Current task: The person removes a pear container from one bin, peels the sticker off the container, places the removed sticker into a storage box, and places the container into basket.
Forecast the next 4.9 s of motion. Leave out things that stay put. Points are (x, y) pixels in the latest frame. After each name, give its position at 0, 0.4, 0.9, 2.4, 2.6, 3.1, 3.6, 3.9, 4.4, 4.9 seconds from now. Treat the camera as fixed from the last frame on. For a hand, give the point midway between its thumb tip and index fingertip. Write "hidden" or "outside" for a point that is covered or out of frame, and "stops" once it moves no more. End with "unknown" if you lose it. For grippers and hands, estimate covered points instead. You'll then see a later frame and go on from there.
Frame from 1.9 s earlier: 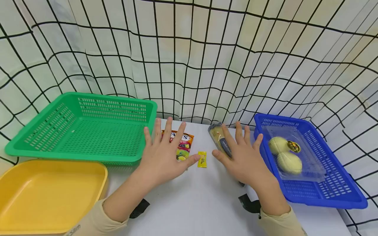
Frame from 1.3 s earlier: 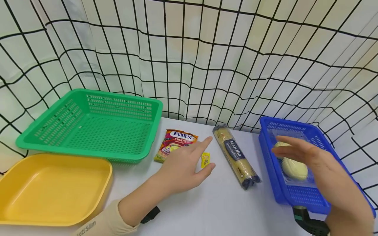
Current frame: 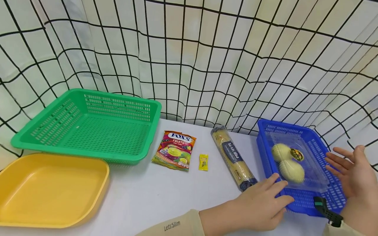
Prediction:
clear plastic container of two pears: (295, 161) (295, 161) (296, 161) (299, 154) (300, 154) (301, 150) (300, 150) (287, 154) (266, 161) (243, 163)
round black and gold fruit sticker: (297, 155) (297, 155) (297, 155) (301, 148) (303, 146) (307, 142) (304, 139) (292, 140) (271, 146) (247, 152)
left hand: (281, 203) (281, 202) (281, 201) (278, 199) (279, 199) (277, 193) (257, 154) (241, 134) (224, 138) (205, 148)

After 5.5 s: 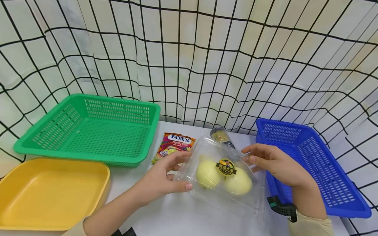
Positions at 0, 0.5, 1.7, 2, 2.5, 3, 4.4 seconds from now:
clear plastic container of two pears: (223, 176) (203, 189) (198, 190) stops
round black and gold fruit sticker: (226, 167) (206, 179) (199, 183) (200, 183) (201, 183) (202, 184) (167, 160)
left hand: (185, 168) (166, 185) (168, 191) stops
right hand: (237, 155) (216, 162) (211, 159) (196, 173) (189, 183) (191, 185) (163, 161)

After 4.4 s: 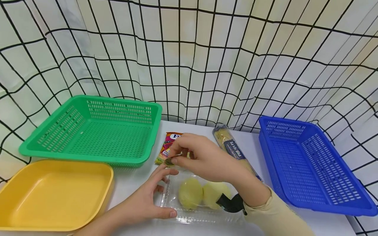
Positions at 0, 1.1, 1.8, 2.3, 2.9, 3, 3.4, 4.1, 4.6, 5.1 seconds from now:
round black and gold fruit sticker: (169, 161) (73, 181) (76, 194) (82, 201) stops
left hand: (170, 189) (167, 185) (164, 183) (165, 183) (168, 189) (166, 187) (166, 189) (168, 186) (170, 190) (170, 190)
right hand: (165, 162) (71, 179) (71, 187) (72, 187) (82, 177) (88, 175) (111, 170) (157, 164) (186, 164) (207, 168)

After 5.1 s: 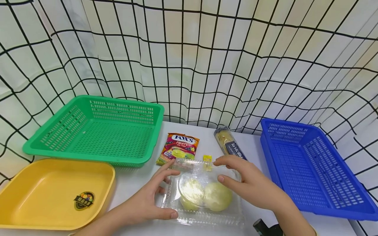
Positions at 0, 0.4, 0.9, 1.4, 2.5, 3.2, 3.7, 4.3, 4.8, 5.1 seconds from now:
clear plastic container of two pears: (204, 193) (204, 193) (204, 191) (205, 191) (207, 185) (188, 156) (156, 133) (124, 118) (109, 119) (106, 121)
left hand: (172, 190) (172, 189) (167, 184) (168, 187) (169, 182) (146, 157) (113, 135) (82, 122) (67, 118) (64, 120)
right hand: (208, 169) (222, 170) (226, 186) (231, 188) (236, 185) (223, 158) (194, 134) (159, 120) (139, 121) (133, 124)

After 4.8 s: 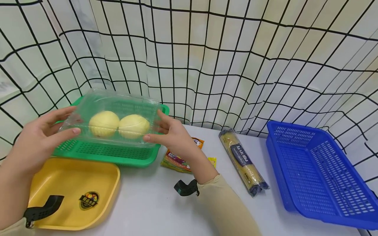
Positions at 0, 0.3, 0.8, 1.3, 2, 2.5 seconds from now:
clear plastic container of two pears: (115, 120) (112, 122) (110, 130) (111, 132) stops
left hand: (73, 118) (71, 119) (70, 128) (72, 134) (74, 135) (75, 136)
right hand: (145, 122) (138, 125) (131, 130) (125, 136) (124, 143) (125, 144)

